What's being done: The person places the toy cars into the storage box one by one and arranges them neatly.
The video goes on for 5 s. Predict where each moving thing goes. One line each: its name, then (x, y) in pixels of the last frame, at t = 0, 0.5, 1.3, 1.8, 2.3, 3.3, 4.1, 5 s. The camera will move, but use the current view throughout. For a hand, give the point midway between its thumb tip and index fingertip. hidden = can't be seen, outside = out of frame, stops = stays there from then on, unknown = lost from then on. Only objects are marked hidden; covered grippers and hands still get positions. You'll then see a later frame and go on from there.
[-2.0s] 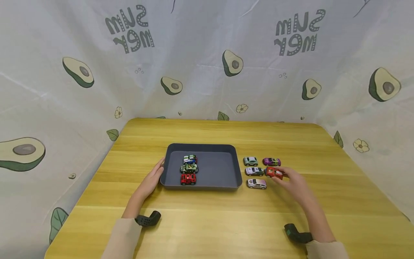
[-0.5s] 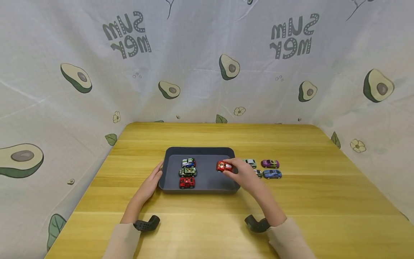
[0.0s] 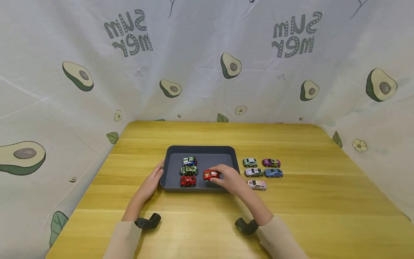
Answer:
right hand: (217, 176) (213, 180) (212, 183) (221, 175) (244, 165) (281, 164) (280, 172) (280, 173)

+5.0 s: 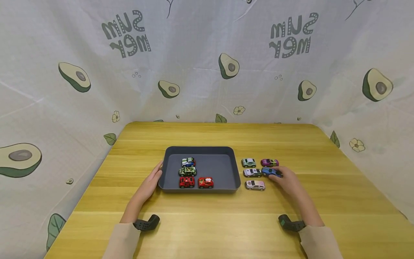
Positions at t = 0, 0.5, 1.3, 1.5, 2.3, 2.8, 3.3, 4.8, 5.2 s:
blue toy car: (271, 172) (263, 167) (225, 162) (218, 163) (207, 171) stops
right hand: (279, 173) (271, 168) (231, 164) (224, 165) (212, 172) (214, 172) (222, 167) (276, 163) (278, 163)

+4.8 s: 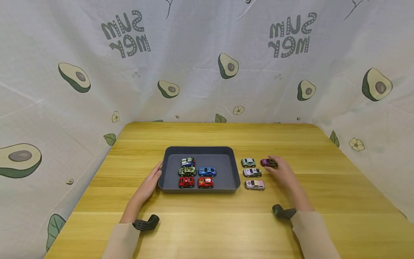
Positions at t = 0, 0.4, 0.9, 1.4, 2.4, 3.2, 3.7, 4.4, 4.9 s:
purple and green toy car: (269, 163) (270, 163) (270, 164) (265, 159) (236, 155) (217, 157) (212, 160) (208, 162) (206, 163)
right hand: (276, 162) (277, 163) (278, 164) (273, 159) (244, 156) (224, 158) (219, 160) (214, 163) (212, 164)

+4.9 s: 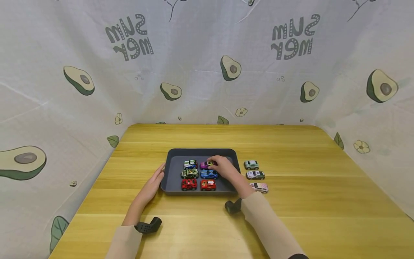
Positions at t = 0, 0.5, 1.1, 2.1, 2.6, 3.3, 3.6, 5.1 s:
pink and white toy car: (259, 188) (259, 188) (259, 188) (259, 188) (257, 188) (257, 188) (256, 185) (230, 180)
right hand: (214, 166) (216, 164) (230, 165) (267, 182) (270, 189) (269, 190) (267, 189) (240, 181)

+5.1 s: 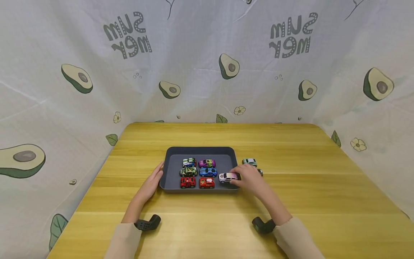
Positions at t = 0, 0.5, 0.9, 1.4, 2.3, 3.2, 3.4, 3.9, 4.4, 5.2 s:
white and black toy car: (259, 172) (259, 172) (259, 172) (259, 172) (253, 172) (247, 164) (243, 162) (228, 168) (227, 170) (226, 171)
right hand: (239, 179) (236, 182) (235, 180) (253, 165) (262, 173) (257, 166) (251, 164) (236, 169) (235, 171) (234, 172)

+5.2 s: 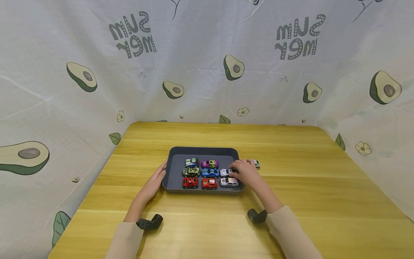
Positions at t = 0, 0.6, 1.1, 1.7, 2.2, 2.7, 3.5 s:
pale mint green toy car: (256, 164) (256, 164) (256, 164) (252, 165) (252, 162) (245, 154) (230, 161)
right hand: (237, 173) (248, 159) (260, 160) (260, 164) (260, 163) (254, 155) (237, 162)

